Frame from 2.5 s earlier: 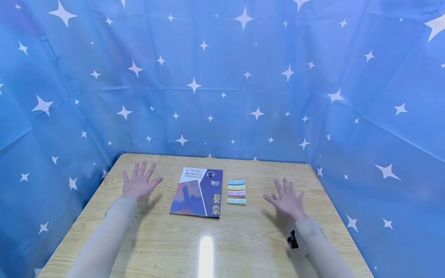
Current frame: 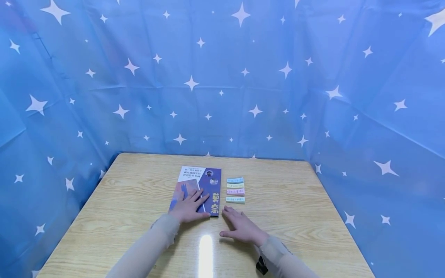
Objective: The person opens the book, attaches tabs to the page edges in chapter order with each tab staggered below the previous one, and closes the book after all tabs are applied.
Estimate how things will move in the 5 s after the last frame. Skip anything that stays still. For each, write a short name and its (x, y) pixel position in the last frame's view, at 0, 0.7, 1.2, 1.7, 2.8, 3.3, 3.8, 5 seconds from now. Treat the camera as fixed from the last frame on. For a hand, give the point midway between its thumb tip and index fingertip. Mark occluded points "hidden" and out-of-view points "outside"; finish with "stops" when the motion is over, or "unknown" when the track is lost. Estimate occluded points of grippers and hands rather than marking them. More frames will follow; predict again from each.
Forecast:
purple-covered picture book: (197, 190) (197, 190) (197, 190) (197, 190) (196, 189) (194, 188) (185, 184) (176, 185)
left hand: (214, 205) (216, 207) (216, 207) (214, 204) (209, 192) (190, 178) (158, 174) (148, 182)

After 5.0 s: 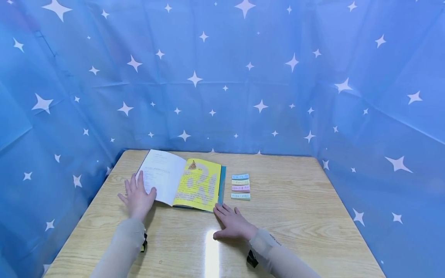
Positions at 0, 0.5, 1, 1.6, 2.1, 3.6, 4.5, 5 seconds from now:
left hand: (153, 180) (191, 191) (203, 201) (205, 201) (204, 199) (195, 186) (173, 185) (161, 186)

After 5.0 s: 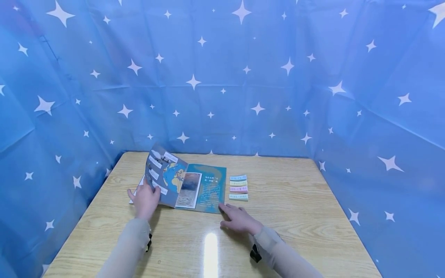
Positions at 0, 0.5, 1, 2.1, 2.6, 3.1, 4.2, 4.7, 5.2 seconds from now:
left hand: (160, 187) (152, 184) (145, 185) (163, 179) (205, 187) (209, 191) (210, 194) (210, 194) unknown

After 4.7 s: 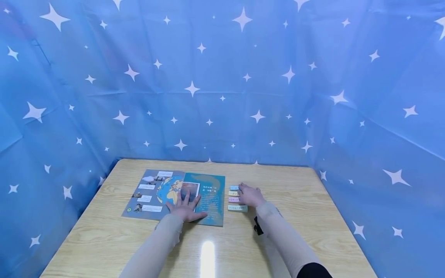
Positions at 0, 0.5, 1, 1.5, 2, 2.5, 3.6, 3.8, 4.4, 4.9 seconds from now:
blue tab with writing: (238, 188) (244, 186) (246, 186) (248, 188) (252, 188) (253, 185) (236, 189) (234, 190) (230, 191) (229, 191)
right hand: (244, 190) (251, 186) (253, 188) (256, 189) (260, 189) (259, 187) (242, 191) (240, 192) (237, 194) (236, 194)

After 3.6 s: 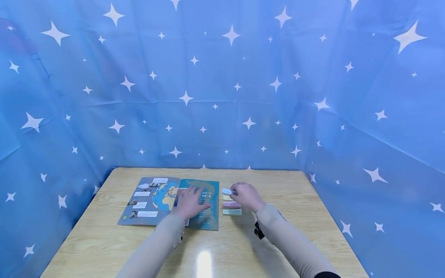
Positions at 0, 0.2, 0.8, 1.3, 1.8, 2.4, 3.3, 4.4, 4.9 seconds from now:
blank pale blue backing strip: hidden hidden hidden hidden hidden hidden hidden (222, 199) (232, 213)
left hand: (212, 196) (218, 195) (225, 193) (225, 195) (225, 197) (225, 196) (224, 196) (220, 201) (230, 216)
right hand: (235, 194) (234, 195) (231, 196) (230, 196) (230, 197) (231, 195) (235, 192) (240, 193) (247, 194)

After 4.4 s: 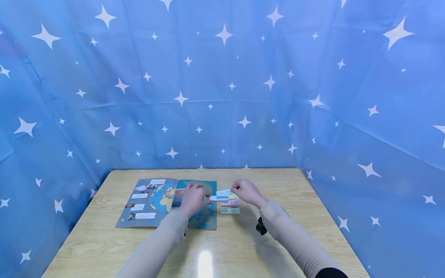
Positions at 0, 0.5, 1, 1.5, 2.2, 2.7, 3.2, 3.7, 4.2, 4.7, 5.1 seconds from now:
blank pale blue backing strip: (219, 198) (229, 212) (231, 222) stops
left hand: (217, 200) (228, 215) (228, 224) (228, 225) (220, 202) (215, 194) (219, 193) (220, 193) unknown

